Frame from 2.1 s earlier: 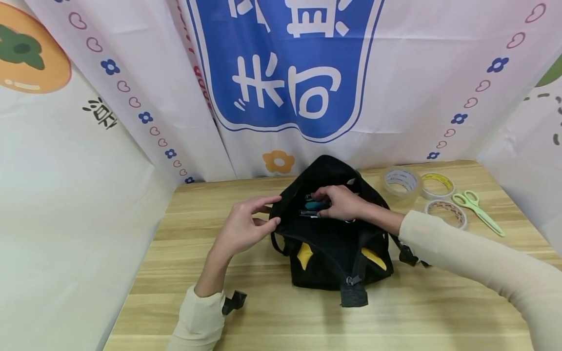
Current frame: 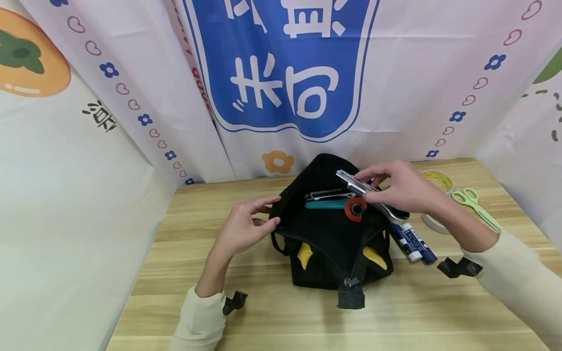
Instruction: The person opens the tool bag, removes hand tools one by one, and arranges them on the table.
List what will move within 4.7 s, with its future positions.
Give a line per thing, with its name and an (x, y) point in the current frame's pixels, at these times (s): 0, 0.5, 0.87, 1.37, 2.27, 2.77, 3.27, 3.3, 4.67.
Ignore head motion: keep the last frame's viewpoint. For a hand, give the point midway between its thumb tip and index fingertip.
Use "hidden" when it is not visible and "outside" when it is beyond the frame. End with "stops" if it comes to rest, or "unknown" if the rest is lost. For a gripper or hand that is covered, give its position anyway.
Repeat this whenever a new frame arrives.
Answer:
silver and black utility knife: (371, 197) (407, 204) (427, 210) (440, 223) (453, 248) (453, 259) (461, 272) stops
right hand: (353, 188) (386, 195) (404, 201) (415, 213) (428, 236) (426, 245) (428, 235) (427, 233) (348, 185)

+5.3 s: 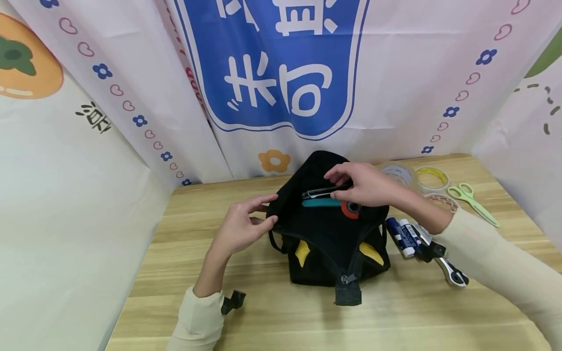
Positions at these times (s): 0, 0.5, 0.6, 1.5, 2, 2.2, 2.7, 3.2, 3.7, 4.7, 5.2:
orange tape roll: (351, 208) (351, 208) (351, 208) (329, 221) (325, 224) (325, 224) (325, 225) (324, 228) (321, 221) (379, 185) (399, 185)
right hand: (322, 188) (318, 191) (316, 192) (309, 207) (307, 208) (308, 209) (310, 216) (311, 220) (310, 213) (369, 179) (390, 180)

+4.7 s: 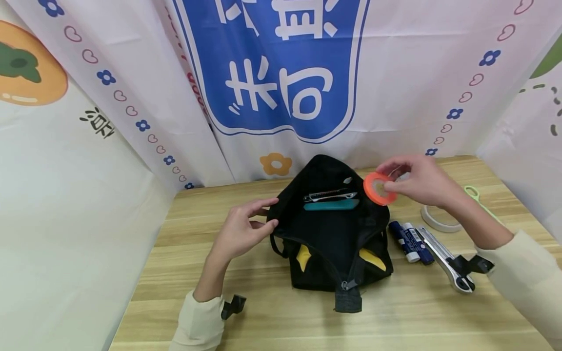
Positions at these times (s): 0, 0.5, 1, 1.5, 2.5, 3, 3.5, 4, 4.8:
orange tape roll: (380, 188) (402, 188) (405, 200) (403, 208) (396, 215) stops
right hand: (371, 182) (393, 183) (397, 194) (396, 201) (385, 186) (364, 178) (335, 180) (310, 192) (304, 199)

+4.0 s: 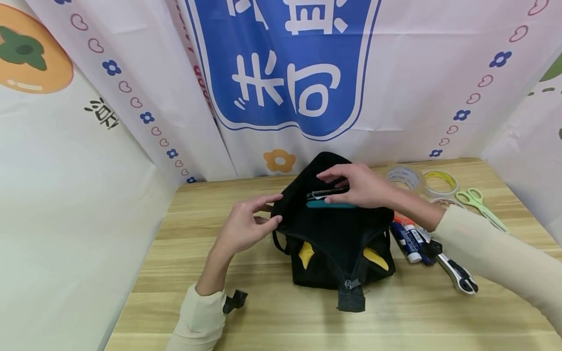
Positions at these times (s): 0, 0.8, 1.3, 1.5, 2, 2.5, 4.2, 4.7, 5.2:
teal utility knife: (330, 204) (330, 204) (330, 204) (321, 203) (330, 219) (336, 211) (441, 224) (463, 241) (481, 258)
right hand: (315, 189) (308, 197) (311, 201) (312, 203) (311, 215) (309, 203) (402, 208) (427, 223) (442, 242)

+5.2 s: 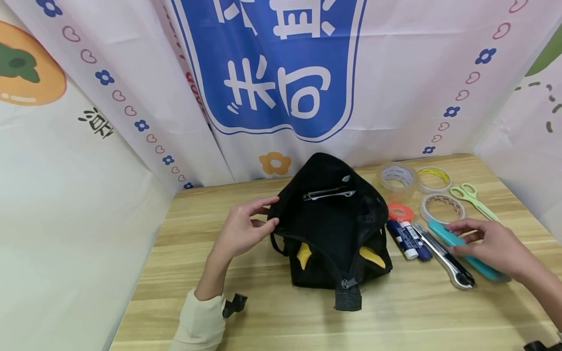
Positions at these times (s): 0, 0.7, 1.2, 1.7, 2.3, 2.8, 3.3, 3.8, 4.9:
black and white utility knife: (329, 193) (329, 193) (329, 193) (329, 193) (329, 193) (329, 193) (329, 193) (315, 196) (321, 205)
right hand: (437, 238) (440, 240) (416, 214) (384, 192) (337, 186) (311, 193) (302, 198) (302, 200) (305, 207)

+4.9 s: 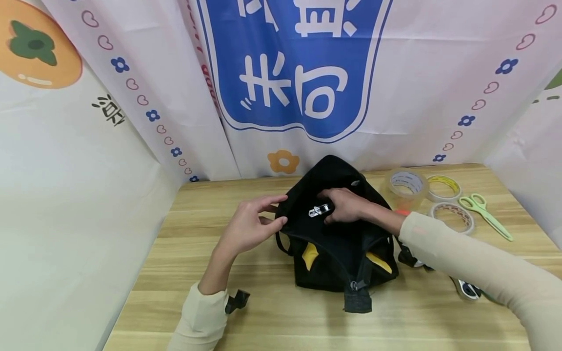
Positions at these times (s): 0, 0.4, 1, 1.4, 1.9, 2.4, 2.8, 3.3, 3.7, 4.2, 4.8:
black and white utility knife: (332, 207) (330, 206) (329, 207) (331, 209) (332, 207) (356, 204) (398, 203) (455, 221) (485, 240) (498, 262) hidden
right hand: (313, 207) (311, 206) (313, 209) (310, 211) (304, 199) (324, 192) (363, 188) (420, 199) (448, 218) (460, 241) unknown

